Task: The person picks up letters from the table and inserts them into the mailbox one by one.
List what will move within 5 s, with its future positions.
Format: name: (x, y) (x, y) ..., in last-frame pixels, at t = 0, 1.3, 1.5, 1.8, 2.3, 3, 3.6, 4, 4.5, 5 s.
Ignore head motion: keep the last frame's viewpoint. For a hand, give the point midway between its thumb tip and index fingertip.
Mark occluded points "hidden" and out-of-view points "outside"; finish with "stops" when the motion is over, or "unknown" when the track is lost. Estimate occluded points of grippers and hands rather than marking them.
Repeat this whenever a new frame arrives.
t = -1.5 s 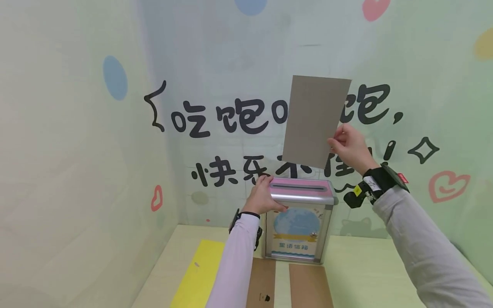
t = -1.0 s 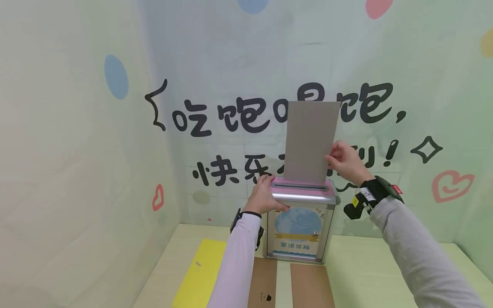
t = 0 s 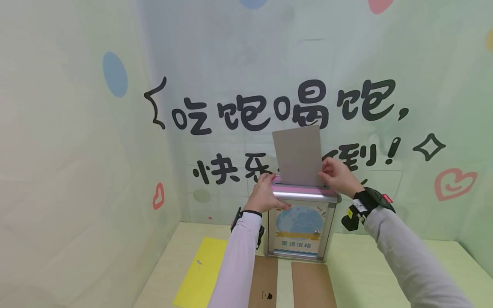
left hand: (278, 188) (278, 188) (278, 188) (278, 188) (278, 188) (243, 183) (204, 194) (199, 207) (202, 232) (209, 252)
right hand: (315, 173) (309, 177) (310, 182) (311, 186) stops

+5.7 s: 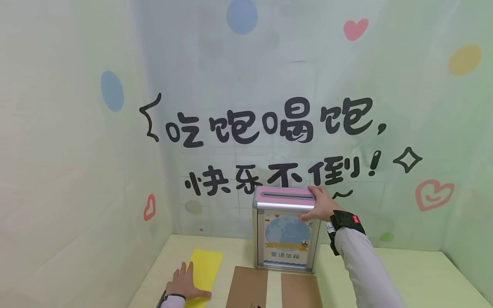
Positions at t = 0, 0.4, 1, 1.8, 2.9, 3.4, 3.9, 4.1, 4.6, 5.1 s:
yellow envelope: (200, 281) (200, 281) (201, 277) (194, 276) (192, 223) (188, 197) (193, 170) (201, 162) (226, 148) (251, 146)
left hand: (199, 275) (199, 280) (195, 280) (175, 270) (181, 230) (179, 206) (187, 181) (194, 174) (217, 161) (239, 158)

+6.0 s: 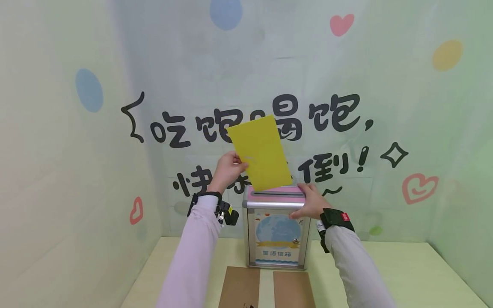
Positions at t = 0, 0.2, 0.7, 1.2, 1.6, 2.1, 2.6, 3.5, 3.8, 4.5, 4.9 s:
yellow envelope: (262, 155) (265, 157) (275, 170) (278, 180) (278, 184) (280, 185) hidden hidden hidden hidden hidden
left hand: (244, 161) (247, 162) (253, 171) (256, 179) (257, 185) (259, 185) unknown

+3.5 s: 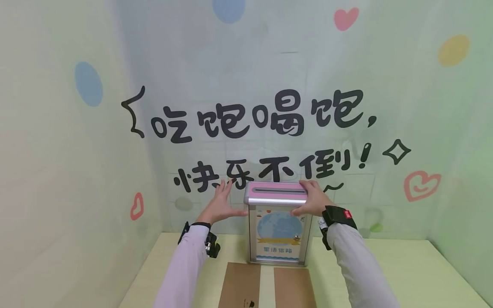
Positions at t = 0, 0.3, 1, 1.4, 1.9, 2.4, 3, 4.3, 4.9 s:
brown envelope with black hat logo: (240, 291) (240, 291) (240, 291) (240, 291) (240, 291) (240, 291) (237, 293) (238, 276) (243, 231)
left hand: (237, 195) (233, 209) (235, 234) (242, 249) (244, 265) (241, 270) (237, 273) (215, 244) (206, 228)

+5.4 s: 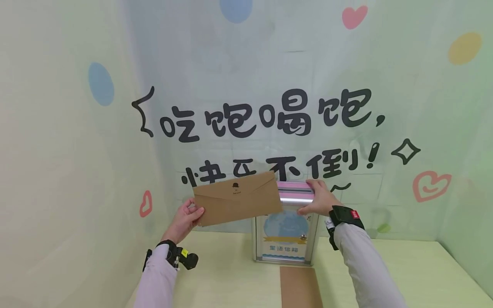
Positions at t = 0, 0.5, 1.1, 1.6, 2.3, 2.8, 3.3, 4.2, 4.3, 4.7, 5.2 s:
brown envelope with black hat logo: (237, 198) (230, 175) (227, 163) (236, 157) (257, 151) (264, 153) (263, 154) (280, 172) (281, 174) (284, 180) hidden
left hand: (202, 203) (192, 183) (189, 167) (196, 153) (221, 137) (231, 136) (233, 135) (267, 149) (270, 151) (277, 162) (279, 172)

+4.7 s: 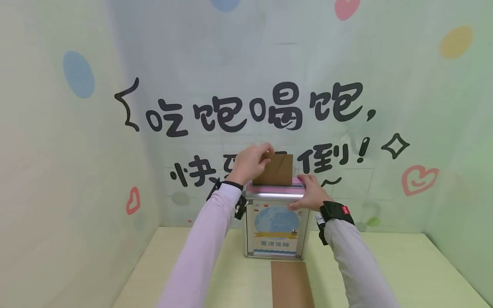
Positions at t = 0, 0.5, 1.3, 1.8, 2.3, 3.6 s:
plain brown envelope: (292, 287) (292, 287) (292, 287) (292, 287) (292, 287) (300, 281)
left hand: (268, 158) (270, 167) (257, 187) stops
right hand: (288, 189) (287, 189) (287, 188) (295, 196) unknown

